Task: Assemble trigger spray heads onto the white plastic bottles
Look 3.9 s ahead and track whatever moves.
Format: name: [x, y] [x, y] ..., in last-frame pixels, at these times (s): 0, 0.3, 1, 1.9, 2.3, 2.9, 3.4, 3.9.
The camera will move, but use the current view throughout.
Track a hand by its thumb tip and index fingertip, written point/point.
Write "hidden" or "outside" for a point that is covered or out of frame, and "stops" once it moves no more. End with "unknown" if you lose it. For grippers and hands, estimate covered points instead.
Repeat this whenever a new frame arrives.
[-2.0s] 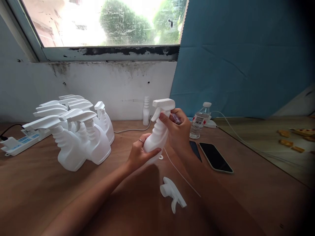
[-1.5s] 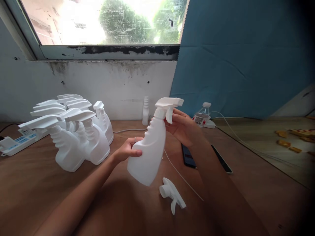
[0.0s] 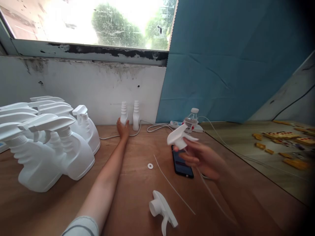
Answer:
white trigger spray head: [178, 137] [162, 153] [147, 161] [119, 154] [119, 153] [119, 152] [119, 155] [122, 155]
white trigger spray head: [163, 209] [163, 209] [163, 209] [133, 183] [121, 171] stops
clear-handled screwdriver: [208, 131] [187, 149] [158, 172] [145, 161] [152, 144] [158, 153] [142, 173] [140, 176]
thin white dip tube: [212, 195] [186, 204] [186, 184] [180, 181] stops
left hand: [128, 121]/[122, 117] [125, 124]/[120, 122] [145, 161]/[147, 154] [119, 145]/[119, 147] unknown
right hand: [183, 138]/[179, 143] [164, 158]/[162, 158] [147, 173]/[149, 169] [134, 170]/[139, 169] [122, 191]/[124, 187] [141, 177]/[144, 183] [141, 177]/[134, 172] [138, 177]/[132, 170]

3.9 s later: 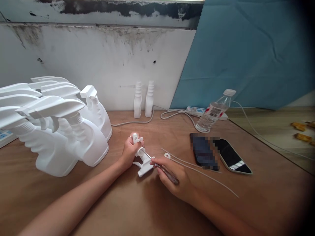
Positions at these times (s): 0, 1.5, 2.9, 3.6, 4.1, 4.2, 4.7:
clear-handled screwdriver: [163, 170] [164, 168] [160, 176] [155, 174] [162, 174] [163, 173] [158, 171]
right hand: [161, 170]/[153, 163] [161, 168]/[154, 165] [157, 174]/[150, 168] [155, 176]/[145, 170] [159, 174]/[153, 171] [160, 170]/[154, 169] [156, 172]/[148, 172]

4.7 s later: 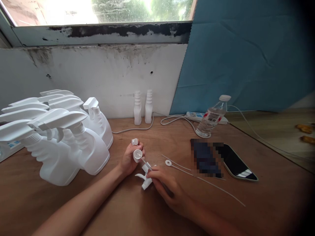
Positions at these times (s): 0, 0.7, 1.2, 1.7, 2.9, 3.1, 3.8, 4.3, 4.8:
white trigger spray head: [137, 151] [139, 151] [140, 152] [140, 154] [139, 155] [140, 155] [140, 153] [139, 147] [142, 157]
clear-handled screwdriver: [157, 178] [160, 177] [159, 181] [162, 182] [163, 168] [163, 168] [167, 163] [193, 161] [194, 158]
small white washer: hidden hidden hidden hidden hidden [139, 160] [148, 160] [172, 158] [172, 158]
left hand: [143, 148]/[138, 145] [144, 147]/[138, 145] [145, 149]/[141, 146] [146, 153]/[142, 148] [146, 154]/[144, 150] [147, 154]/[144, 150] [145, 149]/[141, 147] [143, 152]/[141, 145] [139, 163]/[148, 156]
right hand: [156, 180]/[148, 180] [158, 179]/[152, 181] [157, 184]/[151, 185] [160, 182]/[159, 189] [163, 168]/[160, 174] [163, 168]/[159, 174] [171, 161]/[171, 167] [184, 156]/[185, 164] [183, 156]/[183, 162]

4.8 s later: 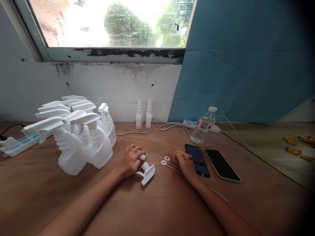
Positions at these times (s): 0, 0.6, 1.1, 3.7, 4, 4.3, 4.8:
white trigger spray head: [141, 156] [135, 159] stops
clear-handled screwdriver: [184, 157] [173, 165] [177, 153] hidden hidden hidden [196, 113]
white plastic bottle: [100, 149] [100, 149] [101, 153] [129, 109] [135, 113] [137, 114] [137, 105]
white trigger spray head: [89, 119] [89, 119] [98, 128] hidden hidden hidden [164, 116]
left hand: [138, 160]/[146, 155] [81, 108]/[83, 98] [88, 122]/[94, 117] [132, 117]/[126, 114] [137, 119]/[132, 117] [139, 118]/[135, 117] [152, 104]/[159, 109]
right hand: [176, 155]/[176, 160] [167, 158]/[165, 161] [170, 144]/[164, 147] unknown

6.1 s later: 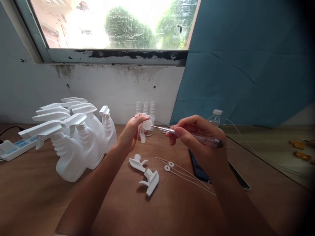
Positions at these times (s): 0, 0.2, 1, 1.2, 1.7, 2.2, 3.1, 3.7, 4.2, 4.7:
clear-handled screwdriver: [190, 136] [190, 135] [188, 138] [188, 137] [186, 136] [187, 138] [183, 139] [181, 136] [176, 131] [190, 132]
white trigger spray head: [145, 126] [146, 127] [151, 128] [150, 128] [148, 127] [150, 127] [147, 127] [145, 127] [150, 129] [133, 152]
small white washer: hidden hidden hidden hidden hidden hidden hidden [145, 124] [157, 124] [164, 159]
left hand: [150, 116]/[147, 121] [152, 118]/[148, 122] [160, 123]/[152, 122] [158, 121]/[151, 121] [151, 118]/[147, 121] [155, 120]/[149, 121] [149, 118]/[145, 119] [149, 120]/[148, 122] [153, 120]/[149, 124] [140, 152]/[137, 150]
right hand: [176, 129]/[178, 132] [176, 125]/[176, 131] [175, 124]/[173, 137] [176, 122]/[172, 136] [179, 120]/[167, 131] [179, 124]/[168, 135] [178, 125]/[165, 136] [183, 122]/[166, 132] [183, 117]/[171, 130] [183, 116]/[183, 134]

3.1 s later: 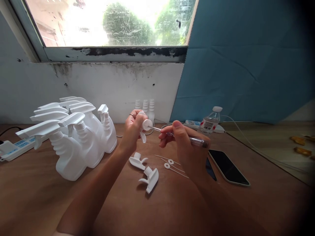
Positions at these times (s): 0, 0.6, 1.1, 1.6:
clear-handled screwdriver: [181, 136] [179, 134] [174, 128] [189, 129]
white trigger spray head: [145, 125] [143, 125] [148, 127] [132, 150]
small white washer: hidden [143, 122] [156, 122] [163, 157]
left hand: [147, 116]/[144, 117] [147, 118]/[147, 120] [151, 117]/[148, 121] [139, 150]/[137, 148]
right hand: [176, 122]/[163, 133] [181, 119]/[164, 130] [181, 114]/[169, 127] [182, 113]/[182, 131]

